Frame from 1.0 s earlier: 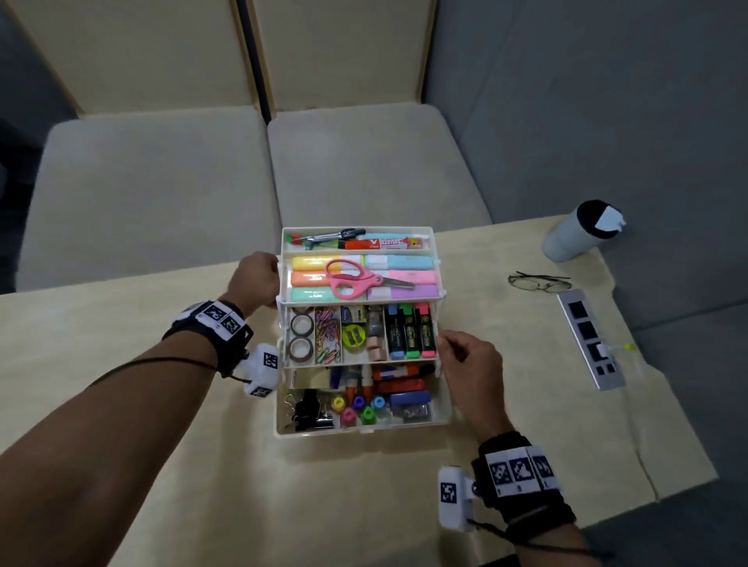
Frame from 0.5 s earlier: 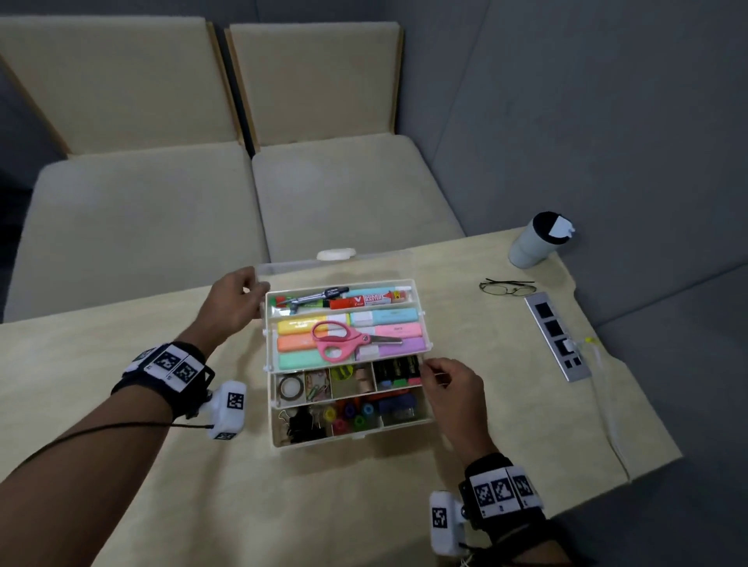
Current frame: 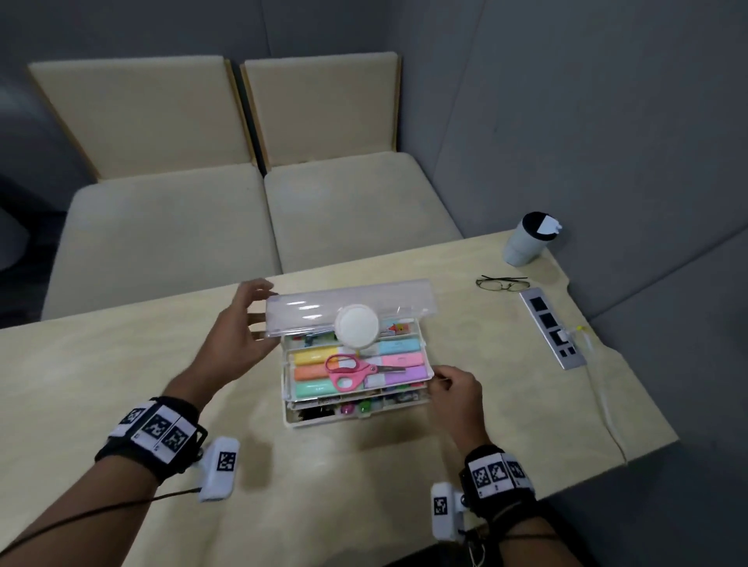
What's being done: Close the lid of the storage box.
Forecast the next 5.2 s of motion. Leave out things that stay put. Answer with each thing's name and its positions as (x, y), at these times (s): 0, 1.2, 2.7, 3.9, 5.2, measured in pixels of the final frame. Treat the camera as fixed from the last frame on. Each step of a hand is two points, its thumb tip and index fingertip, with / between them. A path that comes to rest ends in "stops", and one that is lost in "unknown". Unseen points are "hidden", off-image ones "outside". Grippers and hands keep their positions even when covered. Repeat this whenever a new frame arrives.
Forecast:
clear plastic stationery storage box with hinged lid: (355, 360) (361, 371) (364, 364) (213, 338) (208, 336)
left hand: (283, 334)/(274, 294) (351, 410)/(334, 358) (323, 417)/(327, 342) (221, 372)/(230, 388) (154, 376)/(150, 391)
right hand: (433, 382)/(423, 375) (365, 416)/(352, 427) (364, 423)/(378, 412) (275, 332)/(277, 349) (274, 332)/(276, 344)

